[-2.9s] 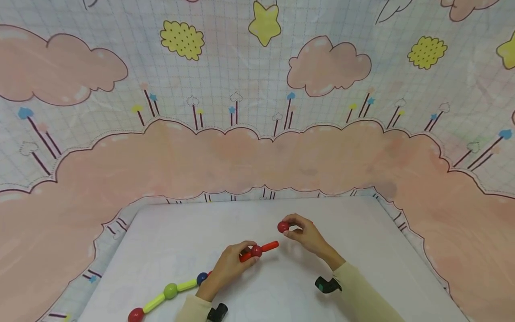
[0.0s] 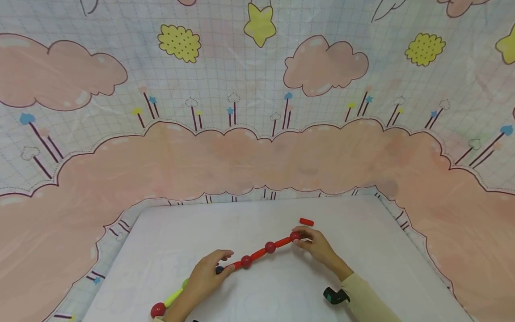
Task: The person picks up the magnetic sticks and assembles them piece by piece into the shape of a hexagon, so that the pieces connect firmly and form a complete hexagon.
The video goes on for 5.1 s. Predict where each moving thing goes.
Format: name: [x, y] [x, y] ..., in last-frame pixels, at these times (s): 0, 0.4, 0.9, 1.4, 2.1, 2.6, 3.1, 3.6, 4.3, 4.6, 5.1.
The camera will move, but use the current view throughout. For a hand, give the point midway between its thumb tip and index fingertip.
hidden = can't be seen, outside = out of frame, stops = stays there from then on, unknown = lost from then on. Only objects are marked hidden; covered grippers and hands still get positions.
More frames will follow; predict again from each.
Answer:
chain of magnetic sticks and balls: [226, 267] [227, 268] [228, 266] [227, 250] [225, 241] [224, 238] [224, 237] [221, 243] [220, 249] [219, 254] [217, 263]
red magnetic ball: [295, 236] [300, 235] [302, 234] [304, 236] [302, 240] [300, 243] [299, 243] [295, 240] [294, 241] [293, 240] [283, 239]
left hand: [228, 260] [207, 270] [209, 276] [210, 261] [200, 263] [201, 261] [207, 249] [211, 258] [222, 239] [229, 245] [222, 247]
right hand: [288, 237] [292, 233] [295, 233] [296, 236] [294, 240] [292, 243] [291, 243] [288, 240] [286, 241] [285, 240] [275, 238]

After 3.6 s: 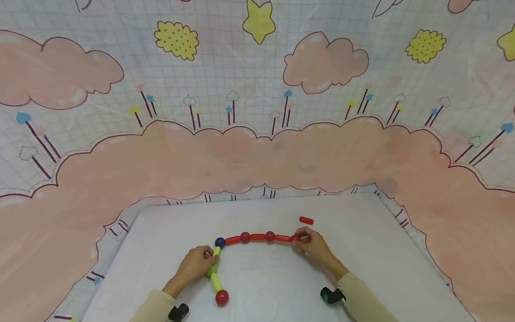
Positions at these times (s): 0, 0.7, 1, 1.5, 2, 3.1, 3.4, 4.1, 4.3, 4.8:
chain of magnetic sticks and balls: [220, 242] [220, 248] [218, 253] [216, 262] [214, 273] [221, 271] stops
red magnetic ball: [295, 239] [294, 239] [293, 239] [283, 238] [276, 236] [272, 234] stops
left hand: [211, 257] [222, 238] [228, 244] [222, 247] [216, 256] [257, 234] stops
right hand: [288, 239] [286, 239] [285, 239] [275, 236] [268, 236] [269, 232] [270, 232] [295, 218] [299, 216] [303, 217]

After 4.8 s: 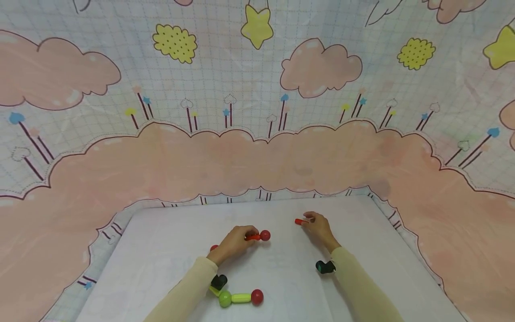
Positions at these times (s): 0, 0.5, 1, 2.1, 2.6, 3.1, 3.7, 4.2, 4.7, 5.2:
chain of magnetic sticks and balls: [216, 275] [215, 275] [215, 274] [215, 274] [215, 274] [212, 274] [212, 278] [209, 265] stops
red magnetic stick: [302, 222] [301, 221] [296, 225] [279, 236] [275, 239] [274, 241] [278, 236] [282, 235] [281, 238] [280, 243]
left hand: [252, 239] [251, 239] [251, 238] [251, 238] [250, 240] [243, 235] [240, 252] [239, 277] [240, 290] [243, 290]
right hand: [298, 219] [297, 223] [292, 226] [275, 236] [270, 240] [268, 243] [272, 238] [275, 236] [275, 238] [274, 244]

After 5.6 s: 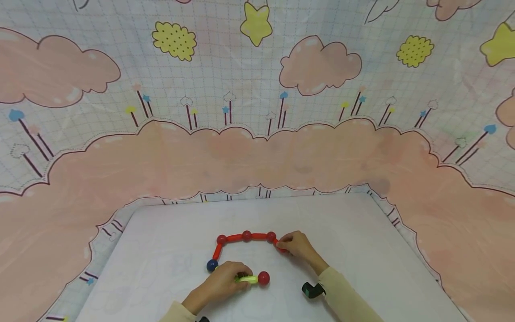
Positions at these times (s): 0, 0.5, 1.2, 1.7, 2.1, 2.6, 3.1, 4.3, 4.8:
chain of magnetic sticks and balls: [212, 266] [214, 267] [216, 269] [216, 269] [218, 269] [216, 269] [218, 266] [226, 259] [230, 256]
red magnetic ball: [271, 237] [270, 240] [268, 243] [268, 245] [267, 245] [268, 248] [270, 250] hidden hidden
red magnetic stick: [278, 245] [275, 251] [271, 256] [270, 259] [269, 258] [269, 258] [270, 262] [276, 264] [278, 263]
left hand: [247, 281] [250, 278] [254, 275] [253, 277] [230, 258] [210, 252] [217, 249] [228, 243] [232, 245]
right hand: [272, 244] [268, 249] [264, 253] [265, 254] [265, 240] [254, 237] [253, 242] [263, 240] [267, 239]

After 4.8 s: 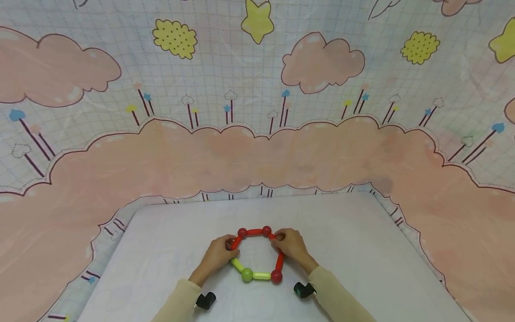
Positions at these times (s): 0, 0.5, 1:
left hand: [233, 244] [234, 246] [226, 253]

